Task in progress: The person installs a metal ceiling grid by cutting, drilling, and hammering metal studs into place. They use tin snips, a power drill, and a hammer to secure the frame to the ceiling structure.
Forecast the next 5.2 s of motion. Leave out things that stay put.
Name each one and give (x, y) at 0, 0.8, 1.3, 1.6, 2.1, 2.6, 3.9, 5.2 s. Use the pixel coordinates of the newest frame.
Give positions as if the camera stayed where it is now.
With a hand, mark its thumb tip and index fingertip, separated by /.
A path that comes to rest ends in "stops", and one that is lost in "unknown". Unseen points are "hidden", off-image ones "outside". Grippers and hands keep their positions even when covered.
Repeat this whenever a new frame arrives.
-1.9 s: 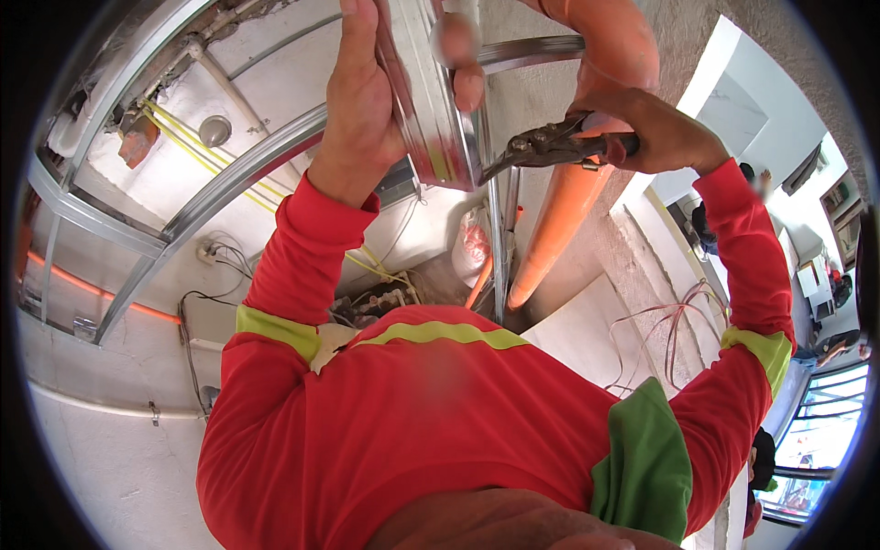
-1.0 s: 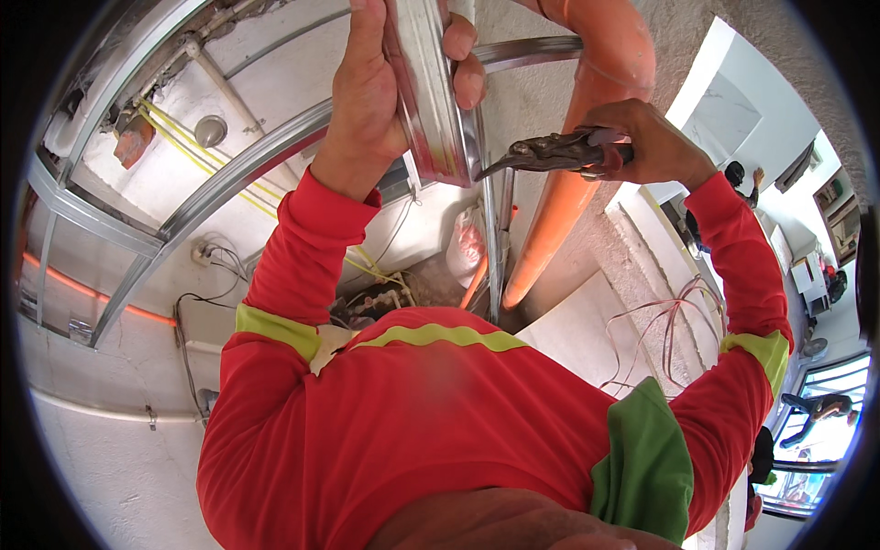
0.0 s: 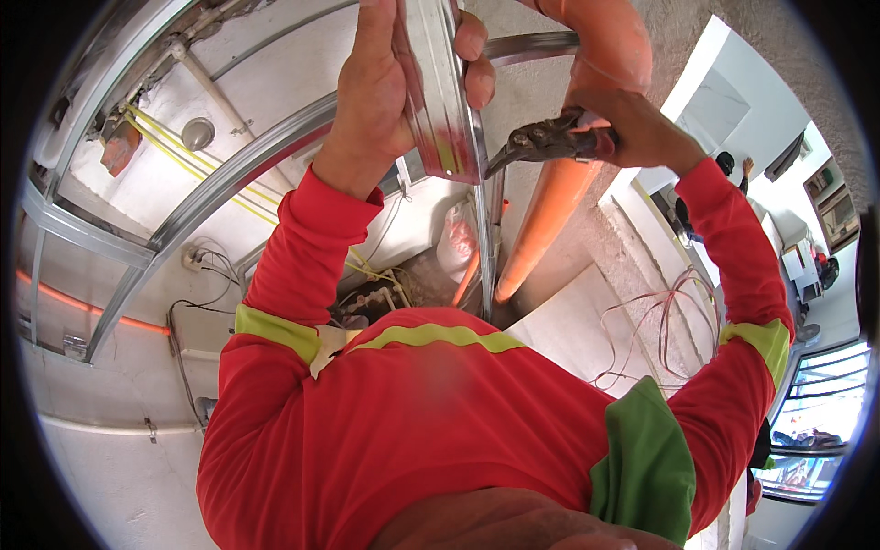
tin snips: (553, 142) (547, 136) (553, 152) (568, 154) (576, 158) (587, 160) (573, 138) (578, 138)
left hand: outside outside outside/(452, 1) outside/(455, 4) outside/(453, 8) outside outside outside
right hand: (591, 148)/(574, 120) (583, 139)/(564, 115) (580, 175)/(572, 137) (605, 167)/(604, 136) (601, 192)/(607, 145) (636, 178)/(648, 163) (612, 166)/(647, 143) (626, 160)/(646, 142)

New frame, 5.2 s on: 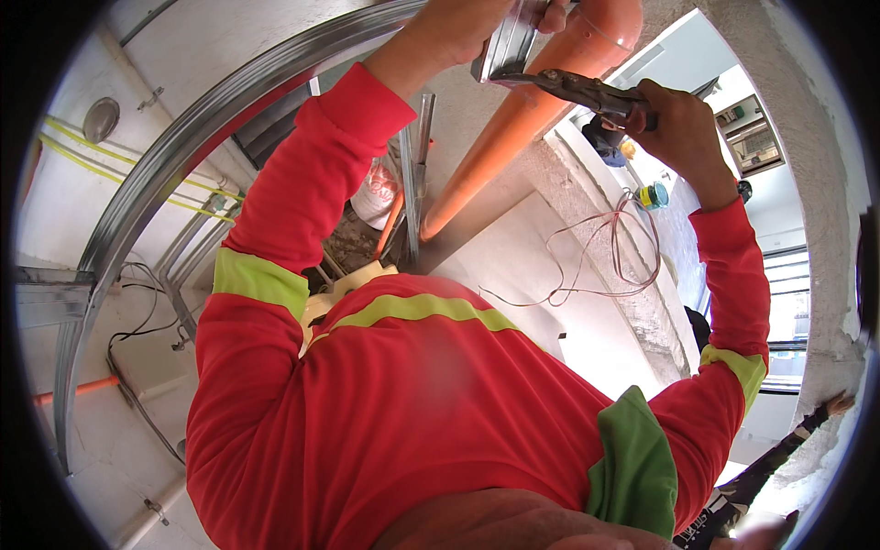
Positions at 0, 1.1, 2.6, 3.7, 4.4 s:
tin snips: (580, 91) (582, 121) (605, 161) (592, 134) (580, 132)
right hand: (625, 115)/(643, 103) (602, 178)/(638, 164) (615, 231)/(658, 246) (617, 209)/(673, 215) (600, 210)/(670, 232)

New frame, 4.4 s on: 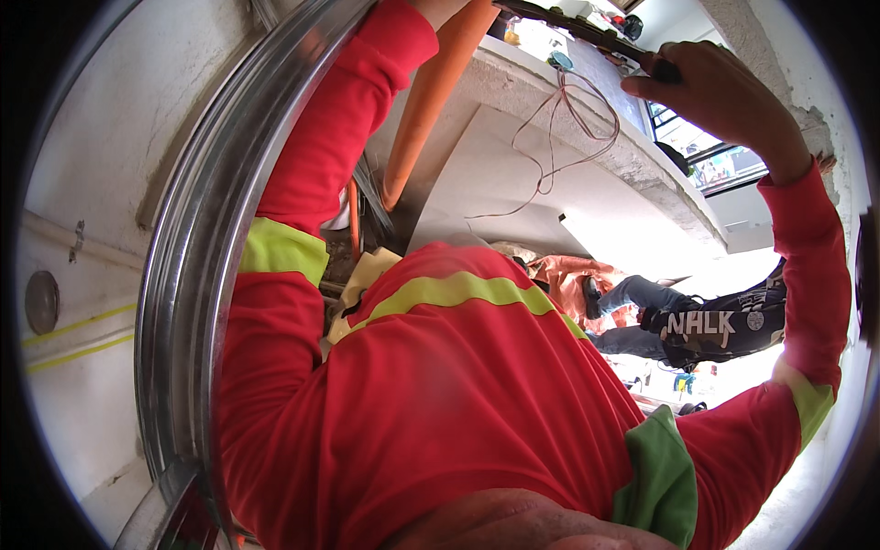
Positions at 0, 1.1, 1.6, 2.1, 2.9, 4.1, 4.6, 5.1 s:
tin snips: (584, 30) (595, 56) (607, 60) (591, 42) (588, 39) (452, 180) (437, 181) (448, 175)
right hand: (633, 81)/(675, 81) (633, 103)/(651, 91) (639, 114)/(653, 94) (627, 94)/(659, 87) (633, 79)/(661, 82) (466, 207)/(473, 210) (454, 200)/(457, 200) (460, 194)/(465, 200)

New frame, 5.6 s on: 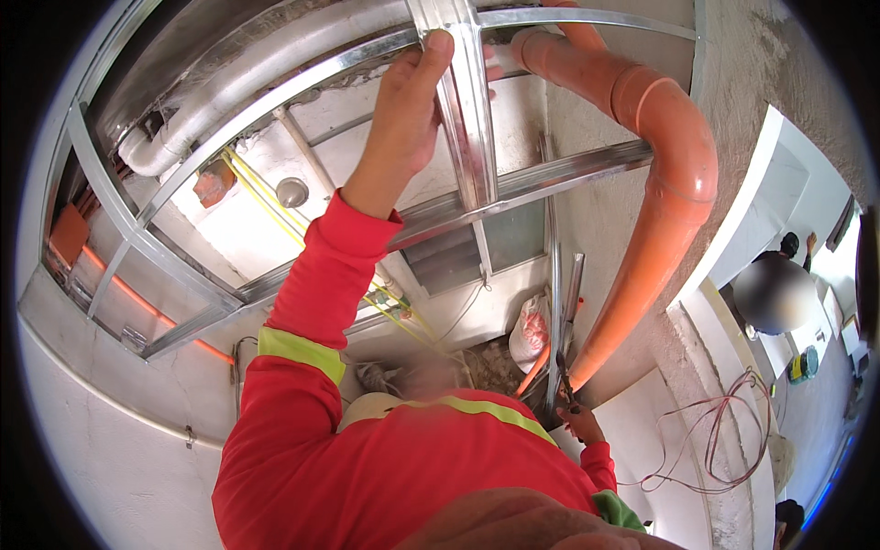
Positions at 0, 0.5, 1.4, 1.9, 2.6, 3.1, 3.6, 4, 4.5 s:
silver metal stud: (461, 89) (462, 104) (441, 145) stops
tin snips: (565, 385) (577, 344) (551, 351) (551, 372) (712, 331) stops
left hand: (435, 40)/(471, 41) (451, 58)/(464, 65) (451, 271)/(479, 274) (398, 191)/(424, 158) (443, 374)/(437, 380) (377, 416)/(372, 422) (546, 354)/(562, 348) (645, 488)/(678, 500) (545, 413)/(571, 405)
right hand: (559, 410)/(564, 417) (568, 375)/(576, 373) (536, 373)/(545, 364) (534, 400)/(546, 393) (698, 345)/(726, 339) (697, 350)/(728, 323) (735, 356)/(737, 356) (717, 381)/(716, 378) (715, 384)/(717, 382)

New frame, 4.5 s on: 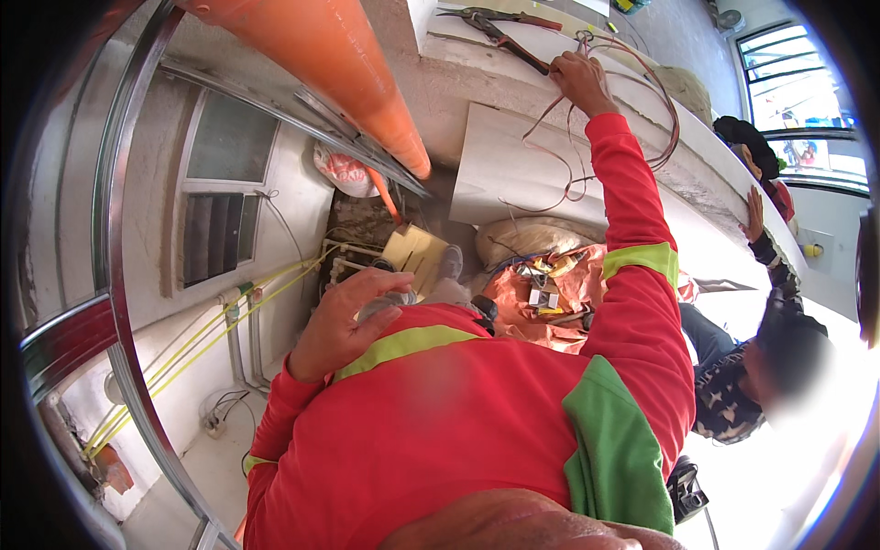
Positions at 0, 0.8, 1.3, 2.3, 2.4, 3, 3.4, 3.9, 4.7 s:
small nail: hidden hidden hidden hidden hidden (447, 206) (381, 227) (326, 246) (335, 260)
left hand: (395, 314)/(408, 278) (405, 305)/(418, 273) (381, 298)/(395, 268) (400, 273)/(415, 245) (400, 270)/(415, 243) (432, 225)/(429, 199) (376, 237)/(380, 227) (325, 246)/(329, 243) (326, 262)/(336, 258)
right hand: (553, 73)/(554, 70) (559, 73)/(562, 72) (550, 62)/(549, 62) (557, 71)/(557, 69) (558, 71)/(558, 69) (463, 193)/(465, 190) (385, 234)/(387, 229) (506, 314)/(507, 306) (546, 362)/(547, 365)

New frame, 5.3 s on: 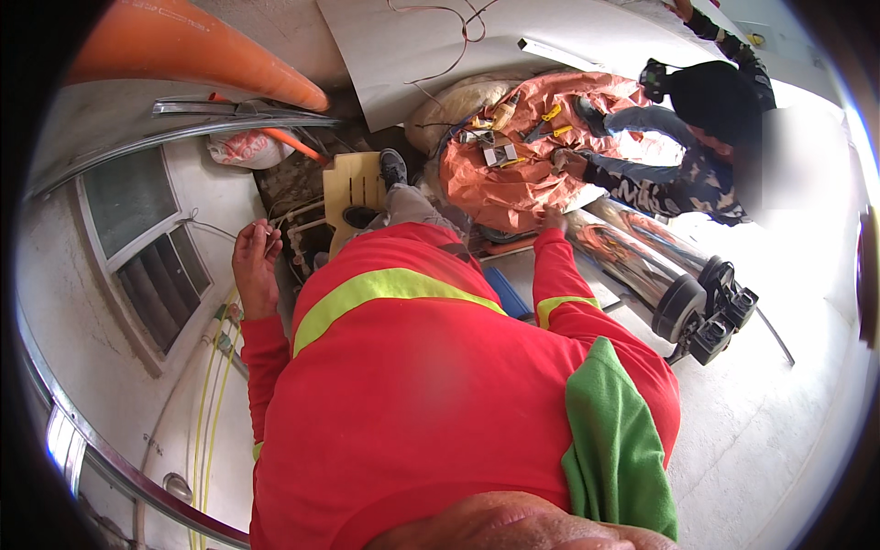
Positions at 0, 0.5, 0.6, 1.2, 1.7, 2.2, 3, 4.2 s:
wooden-handled claw hammer: hidden hidden (565, 170) (271, 184) (297, 393) (298, 427) (305, 454) (339, 524)
small nail: (267, 225) (284, 228) (291, 270) (357, 465) (399, 538) outside outside outside
left hand: (257, 228)/(261, 223) (275, 223)/(278, 216) (271, 228)/(273, 220) (312, 387)/(311, 379) (406, 546)/(404, 543) outside (395, 549)/outside outside
right hand: (551, 202)/(544, 206) (559, 175)/(554, 183) (543, 179)/(545, 186) (313, 156)/(299, 146) (300, 355)/(291, 356) (300, 395)/(292, 400) (307, 425)/(299, 429) (340, 494)/(331, 503)

